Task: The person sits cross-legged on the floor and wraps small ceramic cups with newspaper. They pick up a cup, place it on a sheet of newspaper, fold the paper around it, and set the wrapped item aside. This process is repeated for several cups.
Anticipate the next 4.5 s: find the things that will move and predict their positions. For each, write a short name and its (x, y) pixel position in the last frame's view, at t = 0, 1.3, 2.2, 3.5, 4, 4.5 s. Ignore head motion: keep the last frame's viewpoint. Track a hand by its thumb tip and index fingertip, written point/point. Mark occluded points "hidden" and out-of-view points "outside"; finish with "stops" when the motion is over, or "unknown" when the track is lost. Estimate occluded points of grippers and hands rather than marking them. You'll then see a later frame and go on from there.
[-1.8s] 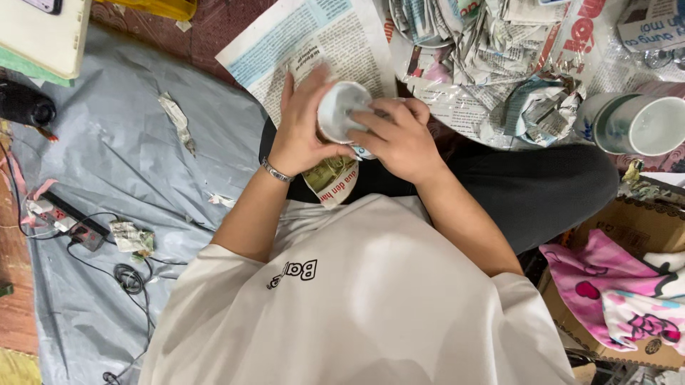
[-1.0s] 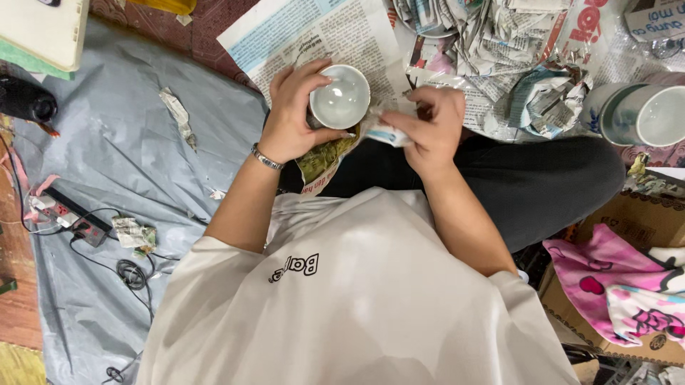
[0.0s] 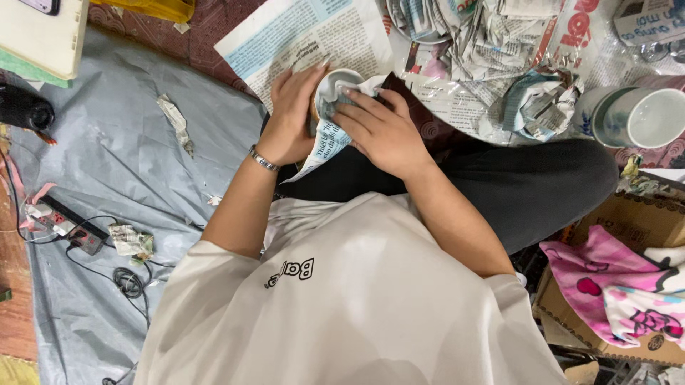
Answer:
small white ceramic cup: (339, 96) (342, 97) (342, 100) hidden hidden (331, 109)
newspaper sheet with blue text panels: (316, 59) (317, 70) (332, 75) (300, 84) (306, 82) (308, 94)
left hand: (329, 126)/(320, 72) (337, 103)/(328, 100) (364, 46)/outside (367, 89)/(370, 77) (374, 109)/(380, 95) (284, 53)/outside
right hand: (350, 137)/(336, 115) (352, 134)/(364, 118) (353, 139)/(340, 130) (356, 140)/(342, 136) (347, 146)/(365, 91) (357, 144)/(345, 103)

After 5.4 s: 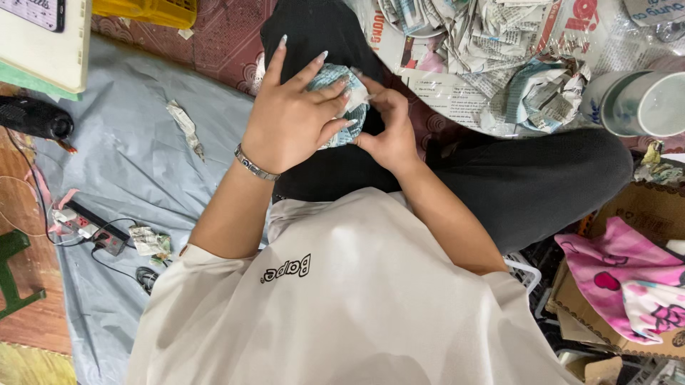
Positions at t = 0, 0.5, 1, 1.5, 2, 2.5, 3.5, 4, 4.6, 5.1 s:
newspaper sheet with blue text panels: (337, 104) (311, 104) (336, 105) (342, 105) (344, 104) (346, 107) (342, 109) (340, 110) (335, 110) (400, 136)
left hand: (346, 119)/(344, 101) (262, 109)/(258, 63) (349, 141)/(347, 92) (347, 104)/(343, 86) (354, 120)/(360, 77) (329, 99)/(356, 54) (354, 111)/(358, 69) (348, 90)/(362, 64) (261, 75)/(292, 26) (403, 181)/(410, 92)
right hand: (343, 136)/(365, 96) (354, 131)/(344, 92) (357, 126)/(354, 108) (343, 132)/(356, 99) (349, 135)/(349, 108) (337, 139)/(351, 122) (316, 150)/(320, 134) (328, 142)/(326, 107) (323, 137)/(316, 90) (428, 110)/(409, 75)

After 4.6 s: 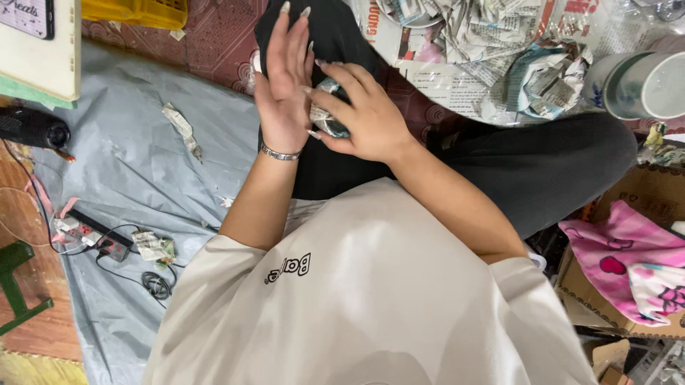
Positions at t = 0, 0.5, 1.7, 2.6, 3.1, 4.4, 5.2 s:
newspaper sheet with blue text panels: (331, 107) (398, 129) (407, 138) (384, 125) (360, 137) (307, 120) (304, 120)
left hand: (253, 76)/(282, 24) (404, 175)/(405, 84) (413, 182)/(427, 124) (358, 98)/(391, 84) (379, 130)/(380, 109) (297, 99)/(322, 99) (316, 126)/(328, 93)
right hand: (320, 135)/(310, 88) (425, 101)/(404, 67) (457, 117)/(437, 55) (381, 175)/(390, 135) (341, 177)/(354, 164) (296, 164)/(306, 147) (297, 155)/(303, 148)

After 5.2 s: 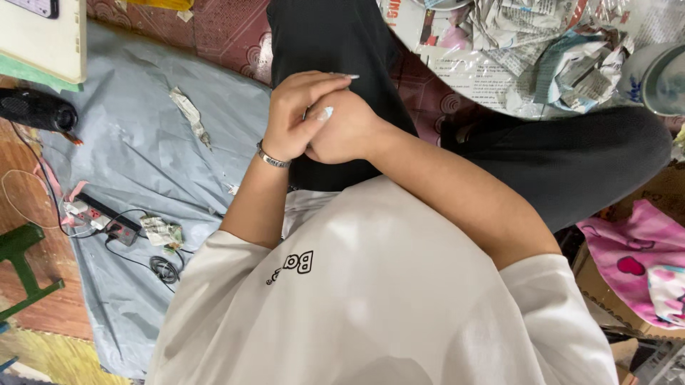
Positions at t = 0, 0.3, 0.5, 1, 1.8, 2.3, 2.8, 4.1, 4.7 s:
newspaper sheet with blue text panels: (315, 106) (313, 110) (312, 113) (310, 108) (322, 100) (324, 112) (353, 110) outside outside
left hand: (334, 111)/(347, 78) (297, 83)/(333, 67) (296, 81)/(330, 70) (285, 77)/(311, 42) (310, 103)/(326, 70) (301, 94)/(311, 49) (284, 98)/(287, 33) (380, 79)/(378, 53) (435, 3)/outside
right hand: (309, 142)/(316, 135) (309, 143)/(318, 131) (307, 141)/(317, 130) (305, 137)/(317, 126) (306, 134)/(312, 118) (315, 140)/(309, 85) (327, 141)/(309, 91) outside (480, 121)/(495, 105)

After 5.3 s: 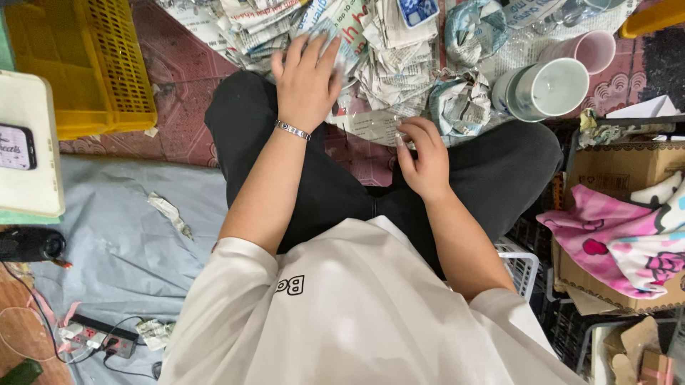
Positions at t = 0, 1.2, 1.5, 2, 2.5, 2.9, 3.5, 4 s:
newspaper sheet with red headline and photo: (319, 32) (380, 149) (391, 153) (382, 142) (368, 136) (378, 138) (394, 108) (360, 83)
left hand: (339, 74)/(340, 37) (352, 127)/(352, 134) (379, 155)/(383, 141) (356, 136)/(348, 136) (344, 135)/(340, 132) (362, 143)/(352, 140) (321, 115)/(331, 105) (364, 163)/(359, 148)
right hand: (400, 143)/(401, 128) (408, 139)/(401, 139) (412, 142)/(415, 135) (401, 147)/(401, 136) (390, 151)/(402, 132) (402, 142)/(406, 130) (441, 121)/(436, 123) (431, 124)/(428, 125)

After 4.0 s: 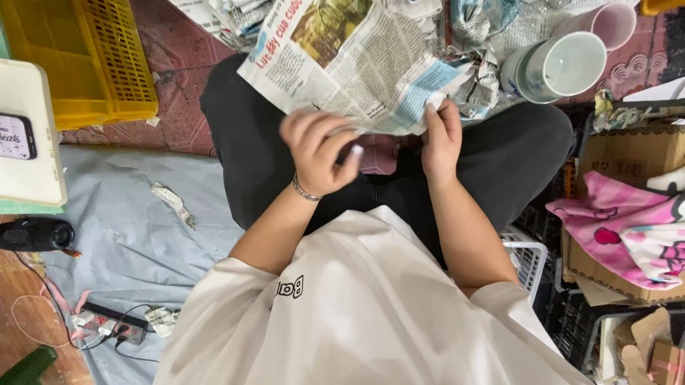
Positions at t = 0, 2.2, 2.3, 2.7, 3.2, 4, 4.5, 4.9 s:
newspaper sheet with red headline and photo: (353, 62) (235, 139) (230, 136) (231, 139) (232, 144) (230, 132) (226, 141) (230, 136)
left hand: (359, 148)/(353, 132) (296, 150)/(278, 120) (295, 150)/(279, 120) (296, 152)/(280, 123) (297, 155)/(281, 123) (298, 150)/(284, 121) (299, 152)/(284, 122) (304, 159)/(280, 119)
right hand: (431, 106)/(428, 107) outside outside outside outside outside outside unknown

